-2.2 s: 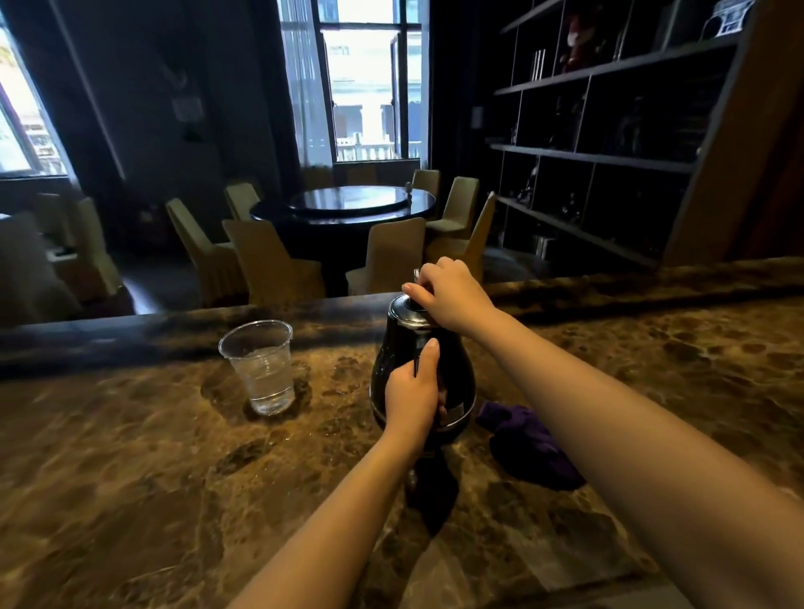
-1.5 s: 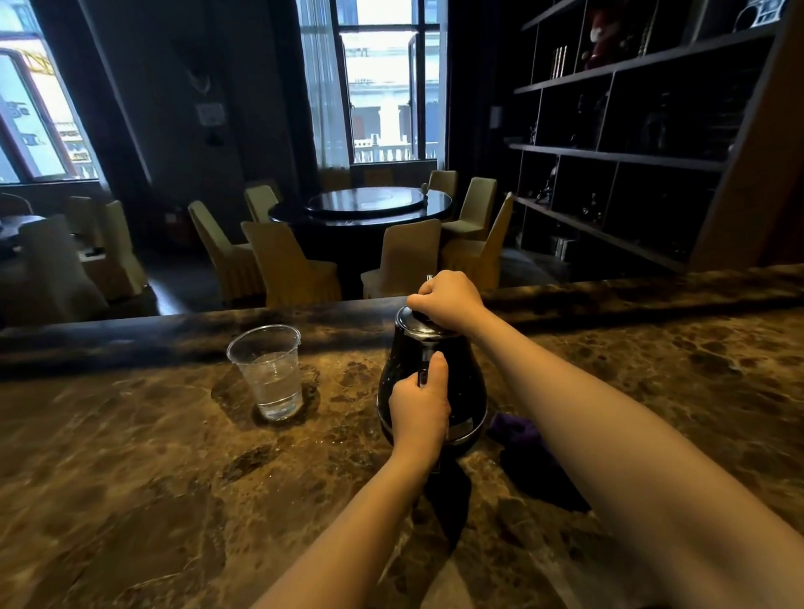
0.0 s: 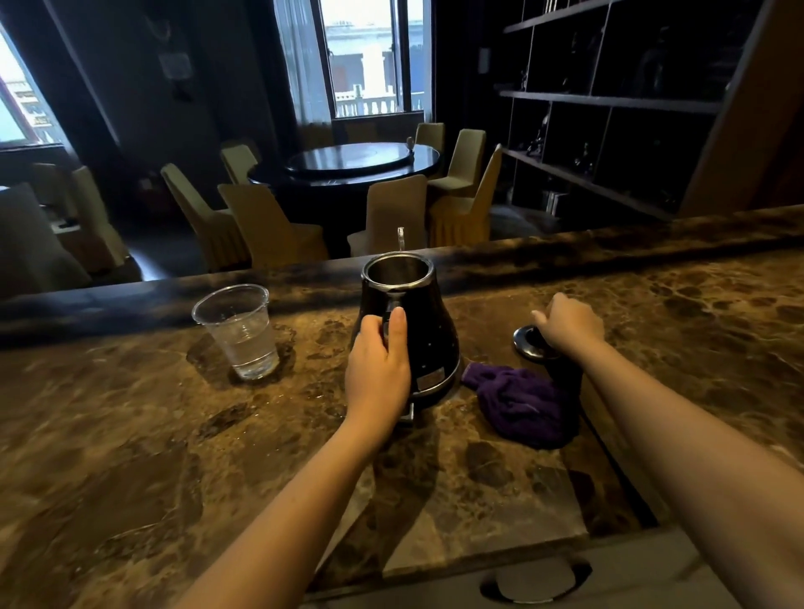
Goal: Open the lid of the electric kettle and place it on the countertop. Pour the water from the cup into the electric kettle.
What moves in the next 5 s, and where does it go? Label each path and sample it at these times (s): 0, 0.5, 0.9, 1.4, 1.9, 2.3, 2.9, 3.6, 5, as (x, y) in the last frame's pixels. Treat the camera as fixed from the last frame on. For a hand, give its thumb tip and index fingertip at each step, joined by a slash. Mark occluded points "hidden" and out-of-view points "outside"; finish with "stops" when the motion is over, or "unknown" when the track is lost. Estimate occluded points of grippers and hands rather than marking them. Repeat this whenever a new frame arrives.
black gooseneck electric kettle: (408, 329) (382, 331) (374, 324) (373, 325) (378, 323) (386, 320) stops
clear plastic cup: (241, 331) (241, 331) (235, 328) (258, 301) (302, 245) (324, 226) (345, 215) (348, 225) (374, 232)
left hand: (396, 309)/(400, 330) (264, 362)/(228, 355) (261, 338)/(216, 312) (281, 309)/(243, 274) (323, 265)/(296, 209) (340, 254)/(320, 190) (349, 255)/(337, 177) (348, 260)/(346, 184) (359, 255)/(390, 190)
right hand: (536, 310)/(555, 315) (371, 334)/(375, 351) (377, 335)/(373, 345) (387, 332)/(384, 347) (381, 331)/(380, 342) (386, 333)/(382, 342) (386, 332)/(385, 336) (385, 332)/(387, 333) (386, 331)/(384, 342)

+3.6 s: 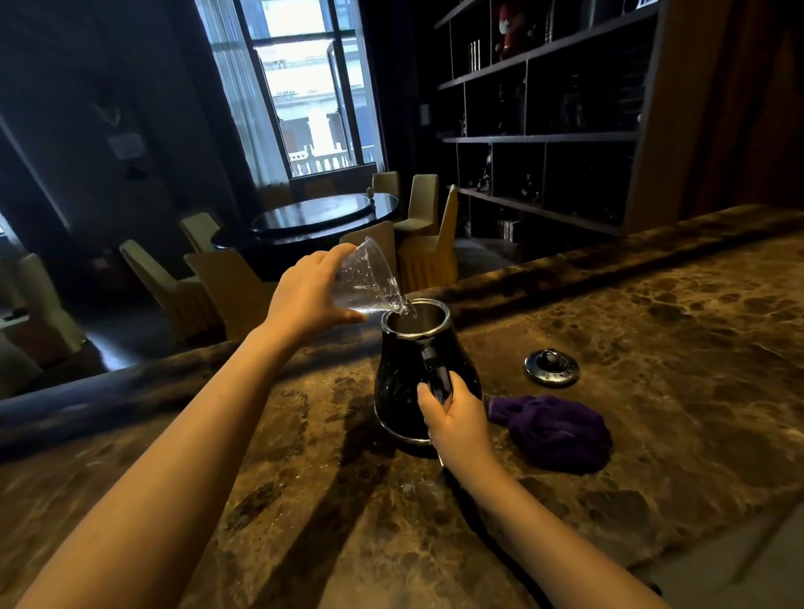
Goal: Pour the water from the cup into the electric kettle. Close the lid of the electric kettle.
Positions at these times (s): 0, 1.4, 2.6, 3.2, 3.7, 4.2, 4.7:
black gooseneck electric kettle: (423, 370) (423, 369) (425, 371) (437, 367) (454, 369) (454, 376) (448, 376)
round metal kettle lid: (551, 367) (551, 367) (551, 367) (544, 366) (494, 286) (404, 326) (411, 319)
clear plastic cup: (363, 284) (389, 287) (280, 405) stops
left hand: (368, 317)/(355, 245) (376, 310)/(398, 247) (298, 430)/(230, 429) (451, 369)/(463, 386) (429, 365)/(433, 407) (419, 367)/(421, 407) (398, 362)/(401, 402)
right hand: (419, 383)/(418, 384) (419, 382)/(419, 394) (419, 387)/(427, 393) (544, 358)/(549, 340) (506, 261)/(499, 266) (395, 304)/(395, 307) (412, 295)/(398, 291)

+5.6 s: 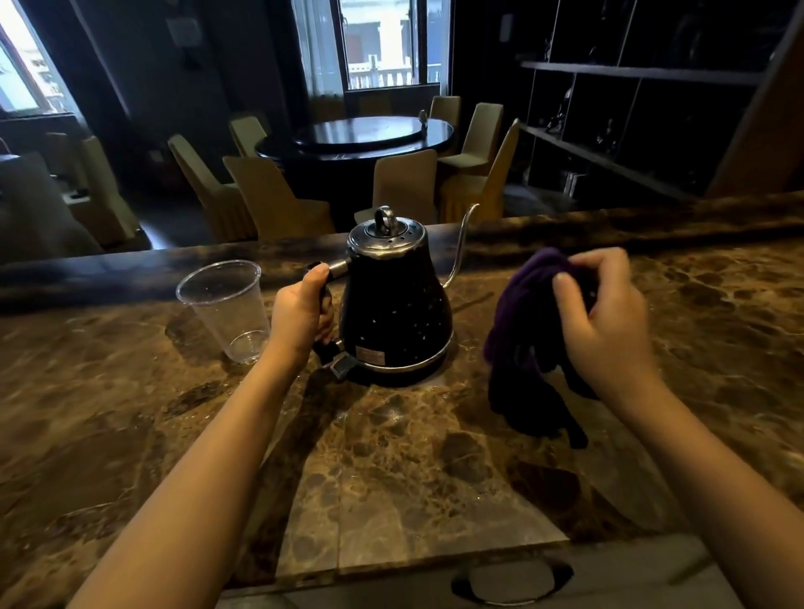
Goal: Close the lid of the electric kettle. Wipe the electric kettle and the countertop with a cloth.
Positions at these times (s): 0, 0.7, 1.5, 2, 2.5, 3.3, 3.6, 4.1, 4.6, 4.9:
black gooseneck electric kettle: (394, 305) (394, 282) (388, 312) (397, 300) (397, 299) (396, 305) (404, 305) (408, 306) (389, 312) (392, 315)
purple cloth: (533, 316) (450, 317) (420, 254) (456, 369) (477, 365) (435, 347) (454, 391) (510, 361) (448, 399) (497, 387)
left hand: (324, 264)/(326, 309) (329, 259)/(326, 310) (327, 263)/(317, 310) (325, 254)/(338, 270) (344, 222)/(337, 255) (357, 227)/(354, 251) (360, 224)/(356, 249) (365, 197)/(381, 206) (379, 231)/(391, 220) (383, 234)/(406, 223)
right hand: (558, 270)/(560, 261) (358, 326)/(354, 302) (416, 273)/(414, 240) (457, 357)/(448, 329) (495, 345)/(499, 322) (447, 280)/(446, 266) (469, 352)/(463, 343) (526, 296)/(521, 275) (434, 376)/(420, 354) (493, 343)/(498, 314)

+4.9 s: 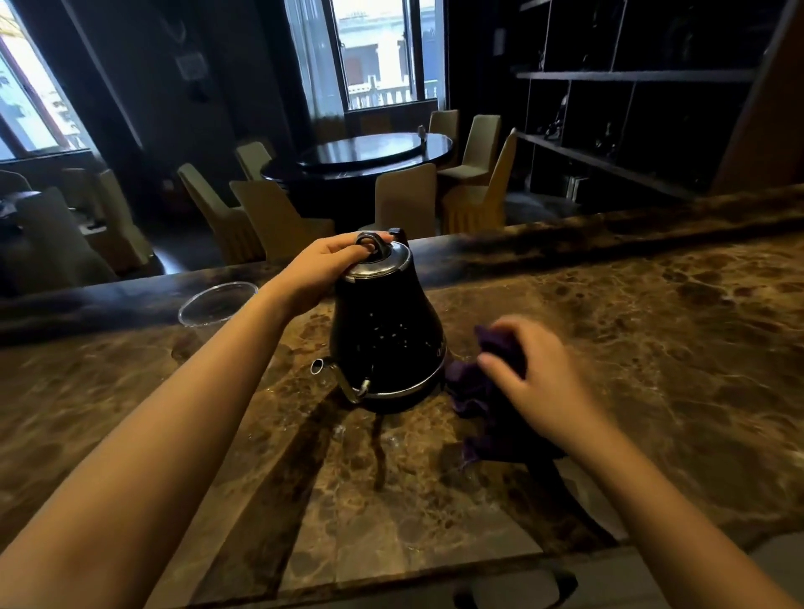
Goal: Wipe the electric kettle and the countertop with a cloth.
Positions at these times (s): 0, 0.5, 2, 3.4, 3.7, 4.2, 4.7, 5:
purple cloth: (487, 396) (406, 352) (470, 386) (401, 378) (413, 384) (422, 407) (413, 456) (425, 483)
left hand: (371, 251)/(393, 239) (372, 250)/(397, 239) (363, 266)/(380, 270) (375, 243)/(389, 240) (374, 245)/(390, 239) (373, 246)/(391, 240) (369, 239)/(383, 235) (372, 239)/(385, 234)
right hand: (482, 352)/(487, 323) (408, 330)/(393, 288) (484, 324)/(481, 310) (414, 308)/(424, 269) (440, 314)/(440, 290) (446, 356)/(454, 330) (411, 418)/(395, 399) (432, 447)/(414, 436)

